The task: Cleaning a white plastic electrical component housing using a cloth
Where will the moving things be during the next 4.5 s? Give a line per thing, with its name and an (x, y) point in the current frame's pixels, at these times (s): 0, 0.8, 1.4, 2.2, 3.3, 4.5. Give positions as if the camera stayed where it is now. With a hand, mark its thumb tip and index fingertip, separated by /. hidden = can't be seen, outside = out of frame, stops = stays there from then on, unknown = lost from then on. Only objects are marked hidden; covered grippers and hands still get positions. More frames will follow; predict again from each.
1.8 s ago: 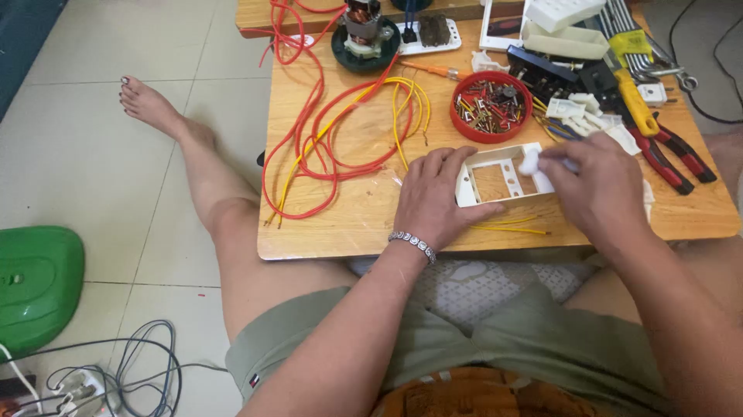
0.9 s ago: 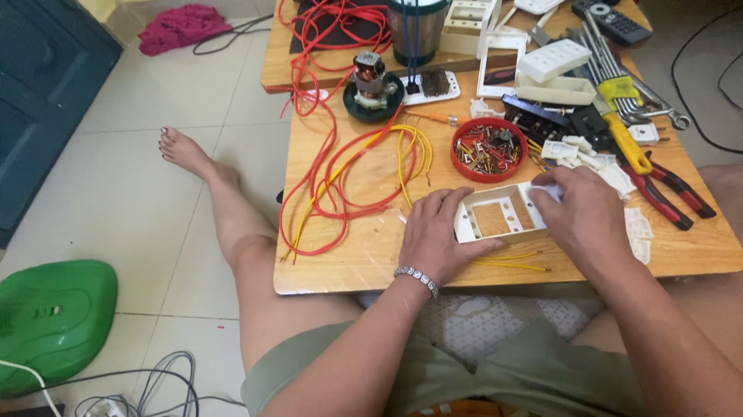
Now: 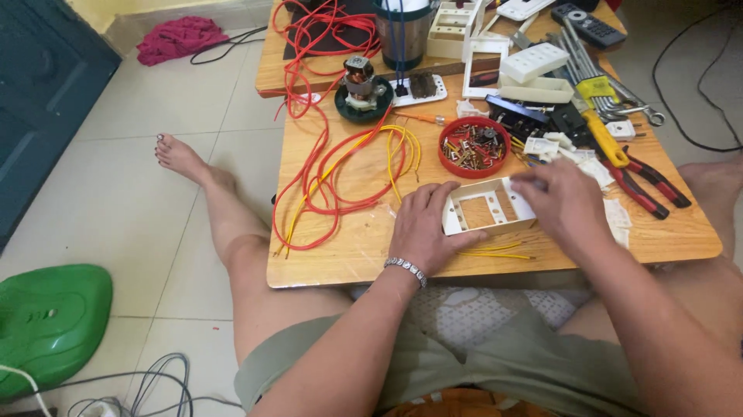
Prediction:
small white cloth: (528, 183) (486, 220) (476, 222) (454, 223) (454, 209) (454, 208)
left hand: (484, 238)/(454, 184) (476, 233)/(456, 179) (478, 233)/(454, 179) (446, 231)/(446, 175) (464, 223)/(443, 182) (458, 229)/(444, 180)
right hand: (516, 185)/(519, 183) (484, 224)/(489, 215) (472, 232)/(475, 222) (446, 236)/(447, 228) (457, 214)/(459, 209) (455, 218)/(447, 211)

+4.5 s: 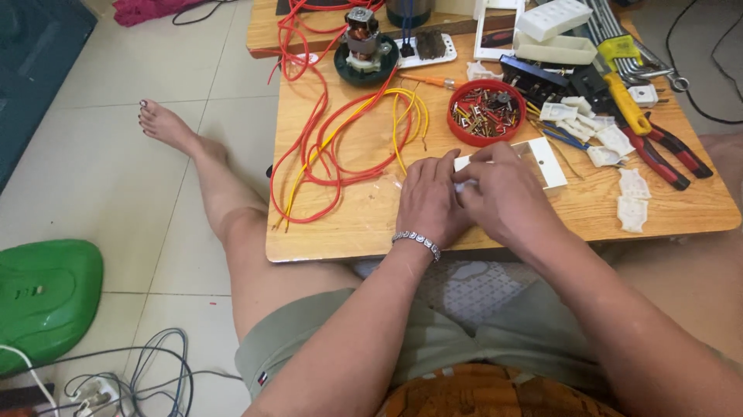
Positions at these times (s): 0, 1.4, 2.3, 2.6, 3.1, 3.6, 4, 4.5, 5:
white plastic electrical housing: (511, 173) (509, 173) (506, 163) (517, 164) (506, 158) (505, 161) (513, 155) (504, 164) (510, 157)
small white cloth: (466, 181) (464, 171) (510, 178) (518, 177) (491, 145) (507, 137) (470, 167) (530, 133) (479, 159)
left hand: (467, 204)/(454, 152) (480, 212)/(452, 142) (505, 200)/(468, 157) (497, 207)/(473, 155) (497, 196)/(465, 148) (471, 190)/(465, 169) stops
right hand: (466, 191)/(457, 184) (465, 171)/(464, 167) (511, 182)/(506, 168) (514, 177)/(511, 172) (490, 150)/(486, 137) (513, 142)/(509, 133) (467, 171)/(467, 158) (528, 137)/(530, 128) (487, 163)/(484, 153)

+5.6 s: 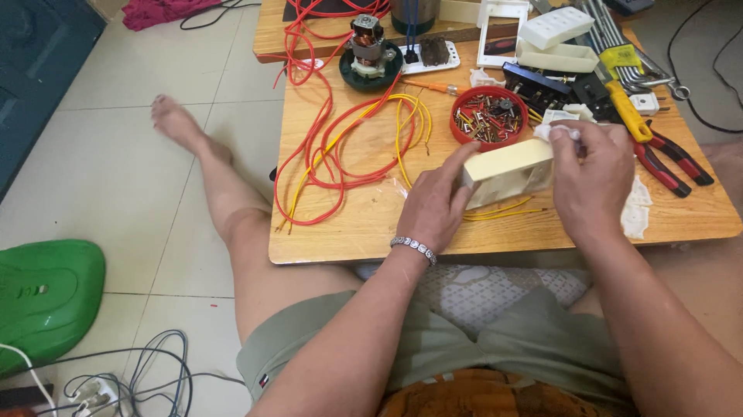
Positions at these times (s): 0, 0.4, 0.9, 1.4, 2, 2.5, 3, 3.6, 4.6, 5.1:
white plastic electrical housing: (510, 174) (515, 201) (511, 196) (508, 197) (512, 194) (513, 189) (511, 188) (510, 184) stops
small white cloth: (555, 133) (545, 142) (529, 165) (516, 167) (548, 155) (553, 154) (538, 161) (530, 157) (540, 197) (510, 207)
left hand: (472, 187)/(474, 144) (488, 212)/(476, 144) (472, 191)/(470, 170) (467, 191)/(470, 176) (502, 232)/(474, 160) (499, 224)/(470, 164) stops
right hand: (557, 133)/(558, 130) (556, 139)/(552, 140) (526, 164)/(531, 158) (514, 171)/(516, 163) (542, 153)/(560, 158) (554, 160)/(563, 152) (541, 166)/(554, 159) (537, 161)/(539, 149) (543, 198)/(549, 196) (504, 216)/(505, 205)

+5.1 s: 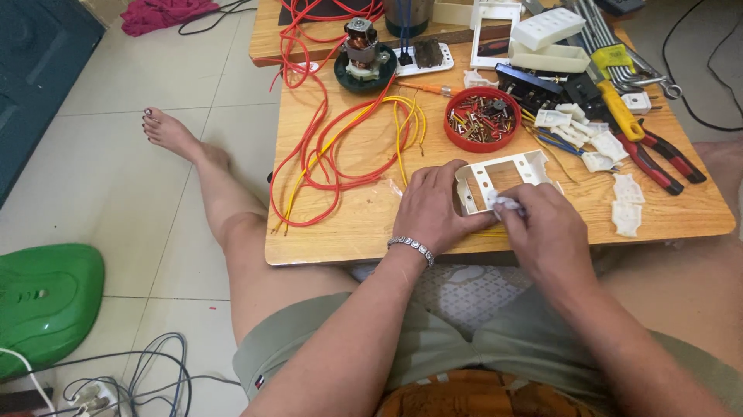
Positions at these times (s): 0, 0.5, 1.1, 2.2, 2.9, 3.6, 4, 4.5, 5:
white plastic electrical housing: (503, 182) (508, 182) (508, 179) (505, 176) (505, 177) (509, 176) (515, 176) (520, 178) (514, 177)
small white cloth: (506, 205) (576, 193) (486, 205) (490, 182) (489, 190) (474, 202) (465, 176) (464, 167) (465, 194)
left hand: (495, 219)/(462, 164) (491, 218)/(463, 161) (487, 222)/(463, 162) (493, 217)/(464, 161) (490, 219)/(465, 161) (479, 214)/(457, 143) (488, 215)/(456, 137) (490, 217)/(454, 133) (466, 201)/(456, 134)
right hand: (501, 214)/(501, 203) (578, 200)/(583, 194) (491, 212)/(485, 198) (489, 188)/(493, 178) (491, 196)/(500, 194) (477, 207)/(477, 198) (465, 176)/(467, 169) (463, 177)/(469, 170) (467, 202)/(464, 191)

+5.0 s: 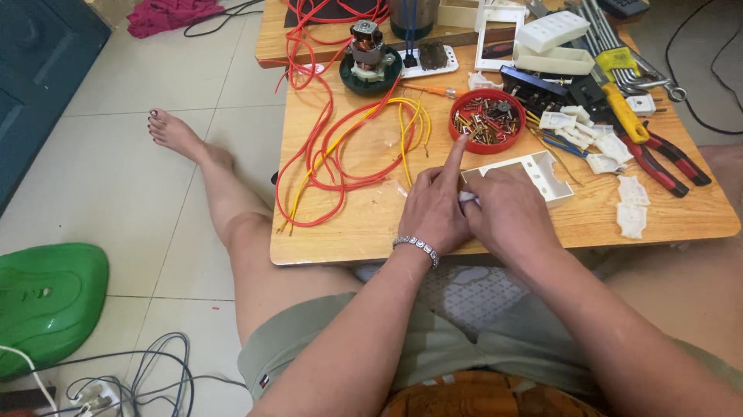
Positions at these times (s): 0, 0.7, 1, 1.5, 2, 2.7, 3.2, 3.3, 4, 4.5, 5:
white plastic electrical housing: (517, 181) (513, 179) (505, 181) (507, 177) (505, 185) stops
small white cloth: (468, 197) (477, 212) (537, 190) (533, 194) (524, 187) (506, 159) (551, 160) (545, 162) (547, 156) (482, 170) (517, 162)
left hand: (469, 204)/(459, 138) (483, 222)/(472, 160) (491, 222)/(468, 159) (495, 219)/(469, 159) (496, 199)/(471, 176) (486, 202)/(461, 182) (486, 202)/(459, 182) (487, 202)/(459, 183) (482, 202)/(459, 178) (473, 205)/(457, 182) (488, 199)/(456, 187)
right hand: (470, 205)/(467, 194) (481, 223)/(478, 213) (541, 198)/(542, 179) (524, 200)/(525, 184) (514, 189)/(513, 172) (504, 164)/(504, 152) (549, 166)/(548, 153) (543, 165)/(544, 155) (540, 159)/(537, 152) (480, 174)/(482, 174) (512, 167)/(515, 161)

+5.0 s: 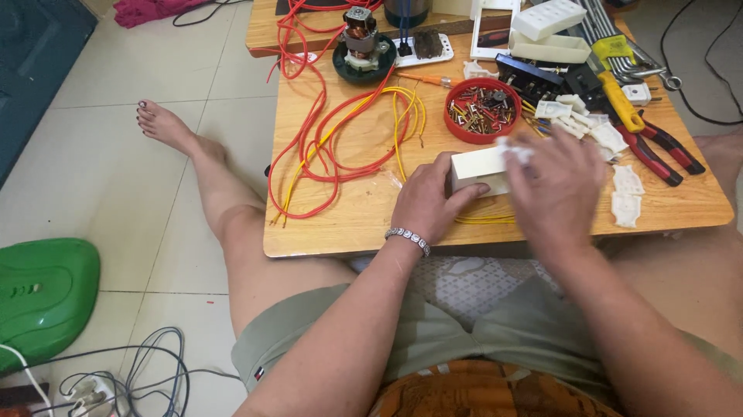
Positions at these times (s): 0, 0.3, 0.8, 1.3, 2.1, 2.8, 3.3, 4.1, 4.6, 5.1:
white plastic electrical housing: (499, 170) (500, 169) (500, 170) (502, 163) (498, 170) (495, 169) (495, 168) (497, 166) (496, 181) (503, 189)
small white cloth: (513, 151) (468, 163) (547, 142) (472, 159) (514, 146) (525, 148) (494, 151) (513, 142) (533, 142) (537, 154)
left hand: (485, 188)/(452, 177) (466, 191)/(453, 168) (485, 189)/(453, 175) (470, 189)/(453, 168) (485, 187)/(452, 176) (482, 188)/(449, 176) (481, 189)/(455, 168) (482, 185)/(451, 171) (477, 173)/(449, 132) (499, 224)/(466, 144)
right hand: (508, 156)/(512, 149) (467, 168)/(465, 156) (544, 148)/(544, 142) (467, 165)/(465, 150) (537, 158)/(522, 148) (524, 167)/(534, 132) (507, 163)/(495, 150) (525, 155)/(518, 137) (545, 153)/(543, 136) (542, 165)/(545, 148)

